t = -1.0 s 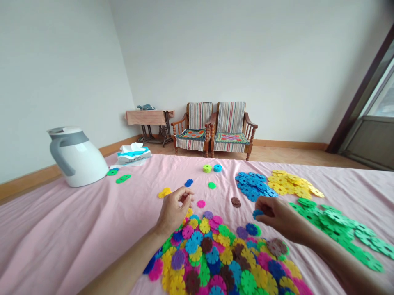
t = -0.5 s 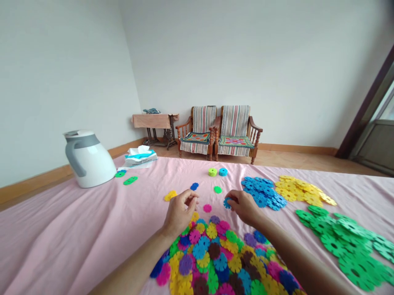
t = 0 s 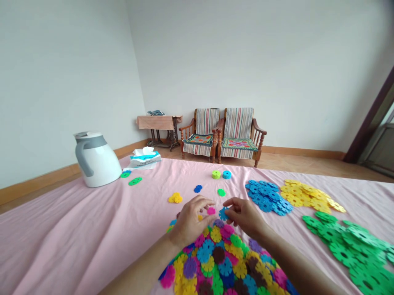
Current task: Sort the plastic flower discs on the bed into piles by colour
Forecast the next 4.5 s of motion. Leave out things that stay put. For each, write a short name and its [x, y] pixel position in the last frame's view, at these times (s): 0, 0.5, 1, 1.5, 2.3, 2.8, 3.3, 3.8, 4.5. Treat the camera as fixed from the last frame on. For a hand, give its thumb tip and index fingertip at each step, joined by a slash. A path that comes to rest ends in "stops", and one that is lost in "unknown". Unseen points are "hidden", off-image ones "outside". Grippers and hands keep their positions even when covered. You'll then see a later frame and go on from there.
light blue flower disc: [223, 214] [220, 222] [229, 219] [228, 217] [226, 215] [226, 215] [223, 194] [230, 181] [230, 181]
light blue flower disc: hidden hidden hidden [225, 235] [230, 217] stops
left hand: [215, 217]/[217, 206] [222, 231]/[226, 219] [215, 221]/[220, 224] [206, 209]/[210, 212] [207, 212]/[212, 213] [226, 221]/[228, 218] [222, 199]/[224, 196] [232, 181]/[230, 177] [232, 223]/[231, 212]
right hand: [227, 212]/[224, 209] [224, 221]/[223, 212] [229, 220]/[229, 217] [230, 240]/[223, 233] [246, 209]/[245, 211] [272, 215]/[270, 217] [270, 217]/[266, 219] [266, 218]/[262, 221] [265, 219]/[262, 222]

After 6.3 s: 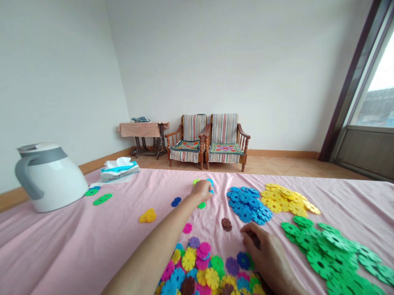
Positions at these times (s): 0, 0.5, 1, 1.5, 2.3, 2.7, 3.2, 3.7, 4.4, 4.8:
light blue flower disc: hidden hidden hidden hidden [173, 279] [174, 278] [175, 283] [172, 286] [176, 244] [175, 227]
light blue flower disc: hidden hidden hidden hidden hidden hidden hidden hidden [178, 257] [181, 240]

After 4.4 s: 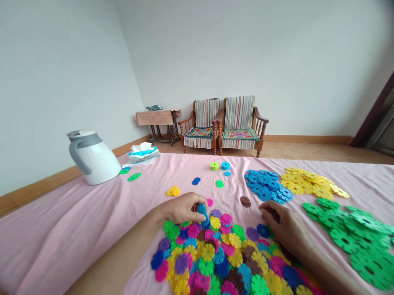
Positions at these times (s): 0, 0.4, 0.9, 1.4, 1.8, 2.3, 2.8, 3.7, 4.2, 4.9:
light blue flower disc: [202, 211] [199, 198] [198, 195] [201, 198] [201, 200] [211, 217] [215, 222] hidden hidden hidden
light blue flower disc: [204, 220] [205, 208] [202, 205] [205, 206] [206, 208] [215, 228] [215, 228] hidden hidden hidden
blue flower disc: hidden hidden hidden hidden hidden hidden hidden [224, 247] [225, 247] [227, 235]
left hand: [206, 222]/[203, 219] [209, 207]/[200, 205] [206, 201]/[199, 202] [211, 205]/[202, 206] [211, 208]/[201, 206] [216, 226]/[215, 221] outside [225, 224]/[239, 220] [226, 263]/[226, 247] [227, 236]/[230, 241]

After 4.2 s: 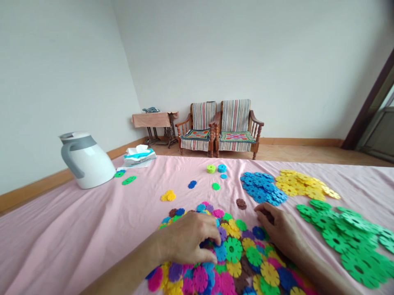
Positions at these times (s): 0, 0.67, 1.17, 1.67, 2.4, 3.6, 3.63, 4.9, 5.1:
blue flower disc: [220, 251] [222, 239] hidden hidden hidden hidden hidden hidden hidden
large green flower disc: [233, 249] [233, 249] [233, 249] [232, 232] hidden hidden hidden hidden hidden
left hand: [221, 268]/[221, 251] [222, 240]/[226, 245] [236, 282]/[242, 254] [226, 231]/[230, 238] [212, 209]/[215, 212] [220, 229]/[219, 238] [220, 228]/[220, 237] [215, 223]/[216, 224] [213, 229]/[218, 228]
right hand: [257, 213]/[256, 216] [257, 212]/[256, 216] [258, 213]/[256, 216] [242, 232]/[236, 229] [332, 197]/[329, 202] [238, 231]/[237, 240] [238, 232]/[237, 241] [242, 224]/[239, 232] [251, 218]/[247, 221]

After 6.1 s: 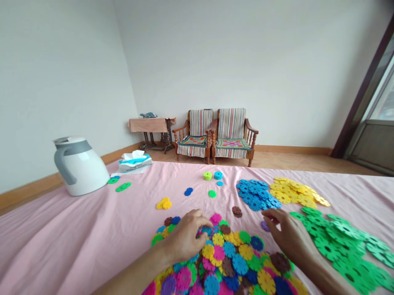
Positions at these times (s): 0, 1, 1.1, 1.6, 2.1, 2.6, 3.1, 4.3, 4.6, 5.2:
purple flower disc: hidden [224, 236] [227, 242] [268, 221] [271, 224] [271, 224] [271, 224] hidden hidden hidden
yellow flower disc: hidden hidden hidden hidden hidden hidden [225, 245] [165, 199] stops
brown flower disc: hidden [186, 221] [186, 221] [186, 221] [186, 221] [186, 221] [186, 221] [186, 221] [186, 221] [189, 213]
left hand: [203, 235]/[215, 231] [219, 235]/[221, 236] [226, 244]/[227, 245] [211, 230]/[216, 231] [214, 238]/[220, 241] [216, 237]/[221, 239] [223, 239]/[222, 243] [159, 191]/[160, 193] [181, 206]/[184, 209] [187, 213]/[191, 217]
right hand: [266, 217]/[262, 217] [235, 240]/[232, 235] [231, 247]/[228, 250] [270, 215]/[266, 217] [241, 239]/[231, 235] [245, 233]/[246, 238] [235, 245]/[235, 251] [246, 227]/[245, 233] stops

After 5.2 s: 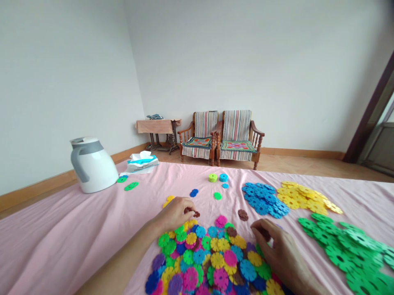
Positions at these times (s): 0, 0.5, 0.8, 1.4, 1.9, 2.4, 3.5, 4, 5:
brown flower disc: [195, 214] [241, 212] [239, 212] [239, 212] [239, 212] [239, 212] hidden hidden hidden
brown flower disc: [175, 221] [175, 221] [175, 221] [175, 219] [174, 215] [197, 215] [241, 214] stops
brown flower disc: hidden hidden hidden hidden hidden hidden hidden [199, 242] [231, 213]
left hand: [193, 214]/[197, 218] [235, 210]/[237, 214] [224, 205]/[228, 207] [168, 225]/[181, 225] [171, 225]/[177, 219] [194, 215]/[197, 214] [191, 248]/[196, 243] [193, 251]/[200, 247] [227, 209]/[227, 215]
right hand: [254, 229]/[254, 237] [259, 225]/[267, 239] [258, 225]/[267, 240] [257, 227]/[267, 242] [257, 228]/[266, 241] stops

